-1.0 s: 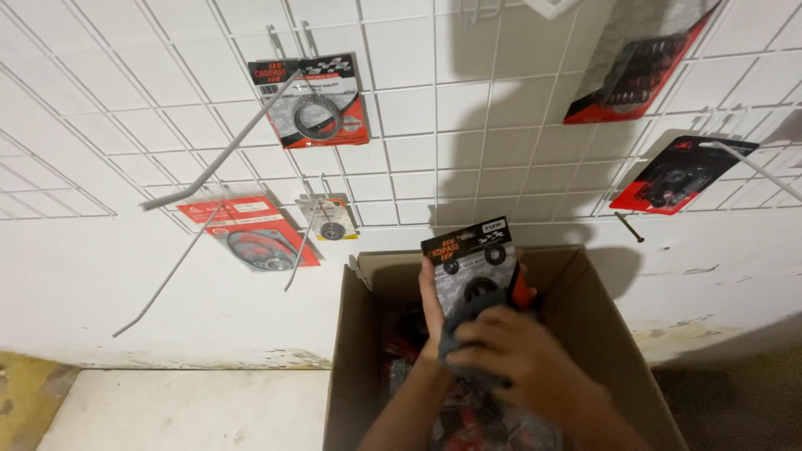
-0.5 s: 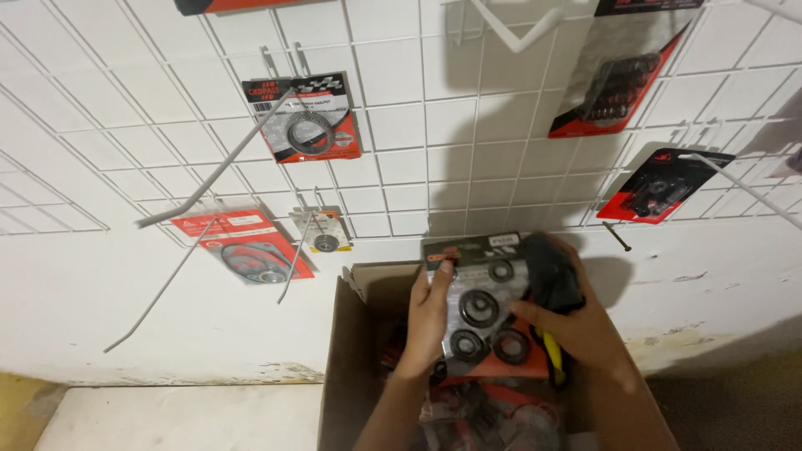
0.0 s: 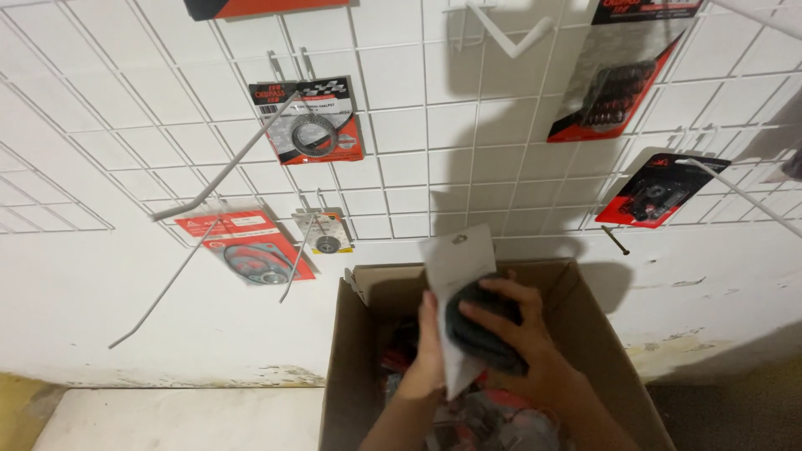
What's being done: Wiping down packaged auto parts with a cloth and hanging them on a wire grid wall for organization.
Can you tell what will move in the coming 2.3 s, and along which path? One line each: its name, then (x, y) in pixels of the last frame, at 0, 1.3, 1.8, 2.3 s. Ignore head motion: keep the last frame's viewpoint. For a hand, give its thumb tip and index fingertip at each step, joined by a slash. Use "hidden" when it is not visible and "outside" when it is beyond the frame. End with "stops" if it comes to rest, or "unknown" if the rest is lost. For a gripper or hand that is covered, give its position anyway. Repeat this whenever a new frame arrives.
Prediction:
blister pack of black oil seals: (466, 307) (484, 321) (496, 308) (491, 310)
dark grey cloth: (484, 326) (498, 284) (472, 291) (461, 300)
left hand: (436, 293)/(466, 282) (462, 308)/(480, 270) (458, 296)/(490, 278) (458, 309)/(472, 273)
right hand: (480, 353)/(472, 300) (485, 310)/(488, 261) (470, 322)/(471, 273) (469, 331)/(458, 293)

